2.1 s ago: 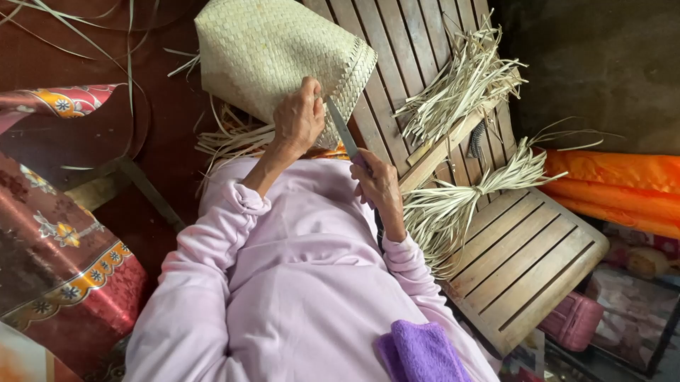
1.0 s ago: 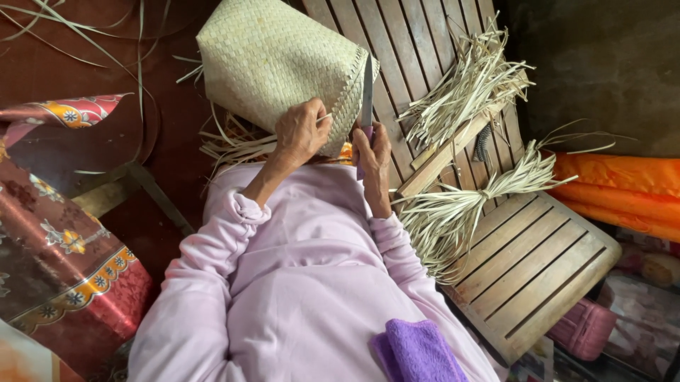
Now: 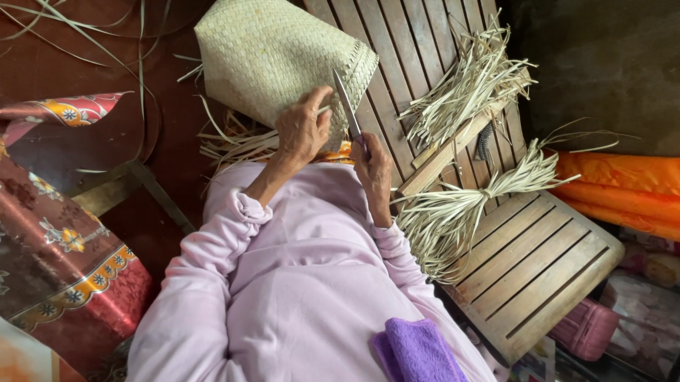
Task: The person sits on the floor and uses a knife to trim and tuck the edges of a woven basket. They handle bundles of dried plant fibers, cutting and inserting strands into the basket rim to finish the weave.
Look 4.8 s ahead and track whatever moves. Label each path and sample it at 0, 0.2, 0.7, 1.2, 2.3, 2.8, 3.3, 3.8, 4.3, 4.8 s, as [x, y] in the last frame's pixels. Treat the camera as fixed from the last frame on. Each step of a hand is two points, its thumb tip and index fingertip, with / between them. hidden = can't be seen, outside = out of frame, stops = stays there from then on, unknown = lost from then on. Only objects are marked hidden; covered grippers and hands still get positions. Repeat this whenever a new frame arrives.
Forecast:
knife with purple handle: [353, 124] [352, 126] [353, 127] [352, 127] [409, 55] [376, 36] [421, 47] [396, 43] [395, 54] [378, 59]
left hand: [327, 114]/[330, 94] [329, 113]/[333, 93] [329, 116]/[335, 97] [330, 115]/[339, 97] [333, 125]/[324, 124] stops
right hand: [357, 142]/[357, 137] [357, 143]/[357, 141] [356, 145]/[354, 143] [355, 146]/[353, 144] [392, 72]/[389, 79] [373, 53]/[381, 61] [406, 67]/[406, 77] [382, 66]/[381, 75] [395, 66]/[393, 74] [378, 62]/[389, 80]

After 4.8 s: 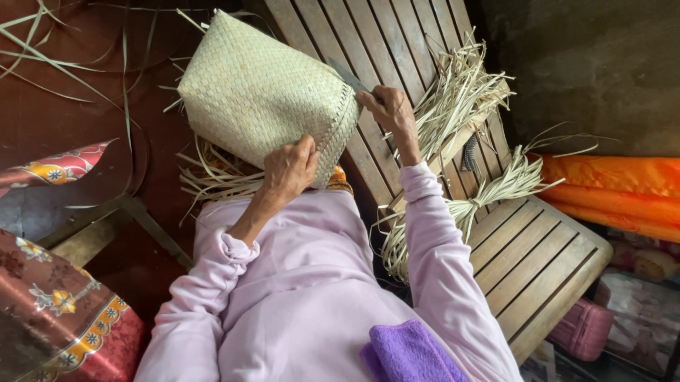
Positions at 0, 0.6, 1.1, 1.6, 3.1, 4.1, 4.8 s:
woven straw basket: [268, 95] [268, 99] [271, 99] [307, 108] [290, 96] [301, 84] [298, 88]
knife with purple handle: [359, 88] [366, 90] [355, 167] [389, 170] [383, 152] [365, 181] [359, 150]
small bunch of fiber strips: [223, 180] [223, 182] [228, 182] [249, 193] [229, 178] [253, 155] [246, 159]
left hand: [317, 156]/[310, 154] [316, 156]/[309, 154] [320, 156]/[313, 152] [355, 178]/[349, 176] [341, 154]/[311, 135] [343, 133]/[338, 131] [334, 140]/[331, 139]
right hand: [359, 92]/[371, 107] [367, 90]/[375, 123] [341, 159]/[340, 165] [364, 166]/[363, 163] [371, 136]/[369, 137] [364, 164]/[365, 157] [366, 180]/[369, 162]

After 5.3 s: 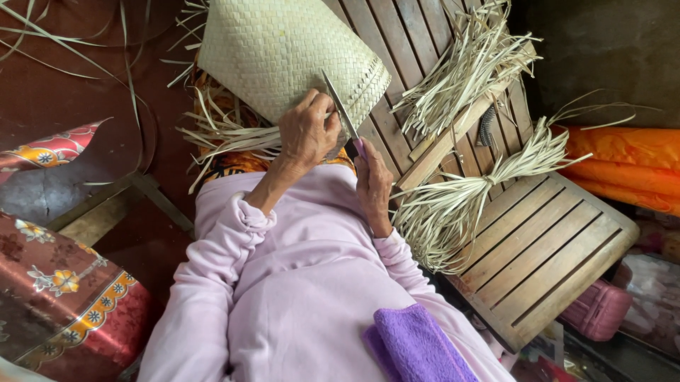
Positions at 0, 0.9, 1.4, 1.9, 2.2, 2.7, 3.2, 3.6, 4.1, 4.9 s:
woven straw basket: [290, 60] [290, 63] [287, 56] [286, 54] [284, 63] [284, 66] [282, 61] [291, 56] [306, 55] [312, 55]
knife with purple handle: [348, 125] [343, 127] [335, 123] [330, 116] [327, 121] [325, 127] [319, 123] [323, 114] [338, 117] [341, 119]
small bunch of fiber strips: [239, 138] [235, 138] [230, 138] [228, 141] [227, 144] [226, 145] [223, 144] [228, 140] [230, 134] [232, 129]
left hand: [335, 118]/[329, 115] [329, 120]/[326, 118] [324, 121]/[321, 120] [319, 112]/[315, 113] [321, 127]/[311, 121] [313, 129]/[310, 126] [308, 128]/[307, 126] [313, 118]/[313, 116] [321, 115]/[316, 111] [325, 117]/[322, 109]
right hand: [358, 157]/[362, 138] [354, 157]/[355, 137] [346, 151]/[344, 131] [342, 146]/[342, 125] [342, 151]/[341, 130] [337, 156]/[335, 135] [332, 151]/[330, 129] [335, 144]/[335, 121] [346, 146]/[351, 125] [349, 147]/[351, 126]

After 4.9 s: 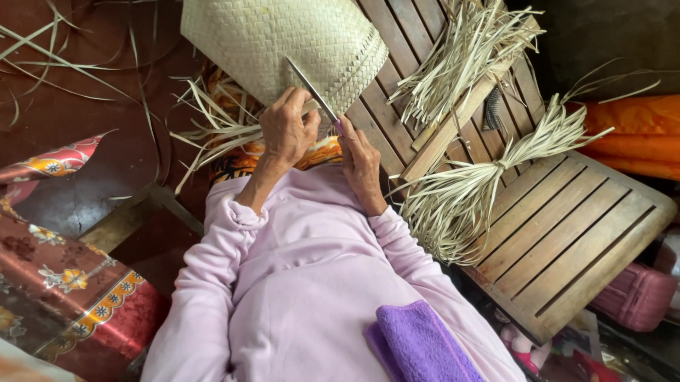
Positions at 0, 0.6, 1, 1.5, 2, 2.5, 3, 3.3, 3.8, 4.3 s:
woven straw basket: [285, 45] [275, 42] [279, 34] [271, 12] [268, 12] [266, 15] [261, 13] [261, 13] [261, 13] outside
knife with purple handle: [326, 109] [312, 102] [317, 97] [358, 93] [320, 90] [316, 79] [362, 67] [350, 80] [351, 77] [369, 65]
small bunch of fiber strips: [225, 129] [223, 128] [225, 124] [219, 114] [223, 112] [220, 113] [232, 110] [233, 110] [237, 103] [236, 89]
left hand: [314, 110]/[310, 102] [305, 109]/[305, 103] [311, 101]/[310, 99] [316, 90]/[304, 91] [310, 107]/[298, 77] [308, 106]/[309, 71] [323, 105]/[317, 90] [313, 101]/[314, 93] [317, 91]/[317, 82] [323, 73]/[315, 46]
right hand: [338, 137]/[336, 115] [328, 130]/[324, 106] [332, 127]/[329, 103] [328, 116]/[334, 104] [303, 107]/[316, 75] [302, 101]/[305, 97] [334, 93]/[332, 92] [326, 94]/[322, 85] [328, 95]/[328, 93] [339, 79]/[340, 81]

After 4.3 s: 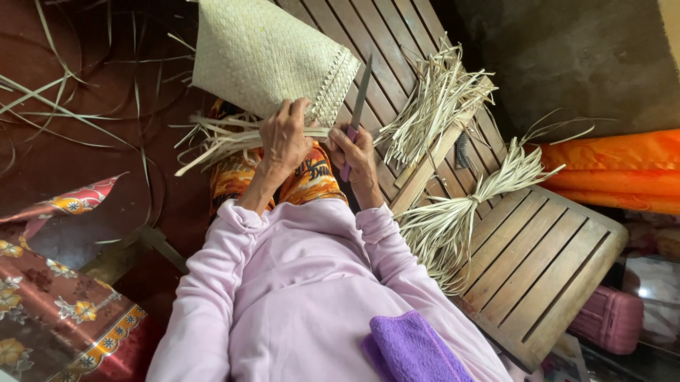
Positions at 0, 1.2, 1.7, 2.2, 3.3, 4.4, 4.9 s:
woven straw basket: [272, 58] [271, 58] [276, 59] [273, 62] [271, 43] [296, 6] outside
knife with purple handle: [356, 119] [579, 108] [441, 153] [446, 152] [364, 125] stops
small bunch of fiber strips: [242, 138] [554, 56] hidden hidden hidden hidden hidden
left hand: [316, 125]/[310, 104] [314, 121]/[306, 105] [321, 130]/[311, 111] [319, 132]/[310, 111] [311, 98]/[312, 81] outside outside
right hand: [331, 129]/[331, 131] [562, 90]/[554, 84] [436, 143]/[434, 145] [426, 159]/[435, 162] [354, 145]/[366, 131] [410, 129]/[413, 123] [451, 119]/[464, 121]

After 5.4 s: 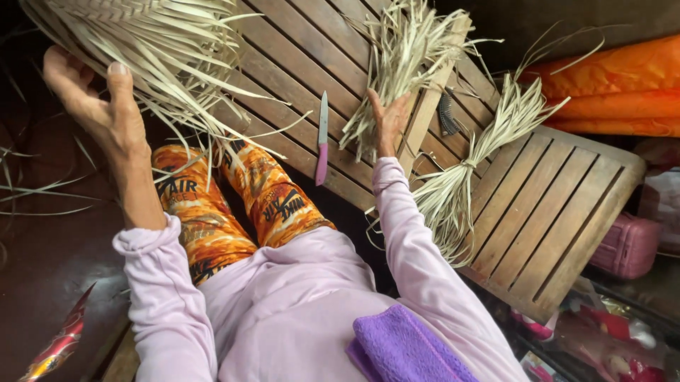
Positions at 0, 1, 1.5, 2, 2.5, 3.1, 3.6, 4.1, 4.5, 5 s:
woven straw basket: [143, 37] [163, 64] stops
large loose bundle of dried fibers: [402, 76] [415, 76] [415, 91] [356, 114] [330, 129] [341, 143] [315, 143] [339, 159] [318, 172] [299, 162]
left hand: [115, 66]/[65, 42] [133, 108]/[85, 93] [308, 156]/[292, 132] [381, 183]/[363, 156] [356, 162]/[352, 172] [358, 204]/[349, 209] [332, 196]/[323, 203] [323, 193]/[318, 177] [303, 207]/[298, 198] [281, 201]/[274, 188]
right hand: [369, 89]/[413, 90] [388, 109]/[415, 92] [389, 153]/[387, 126] [342, 188]/[358, 155] [345, 225]/[350, 200] [360, 171]/[358, 162] [424, 131]/[440, 118] [329, 165]/[328, 147] [359, 113]/[357, 118] [442, 128]/[422, 119]

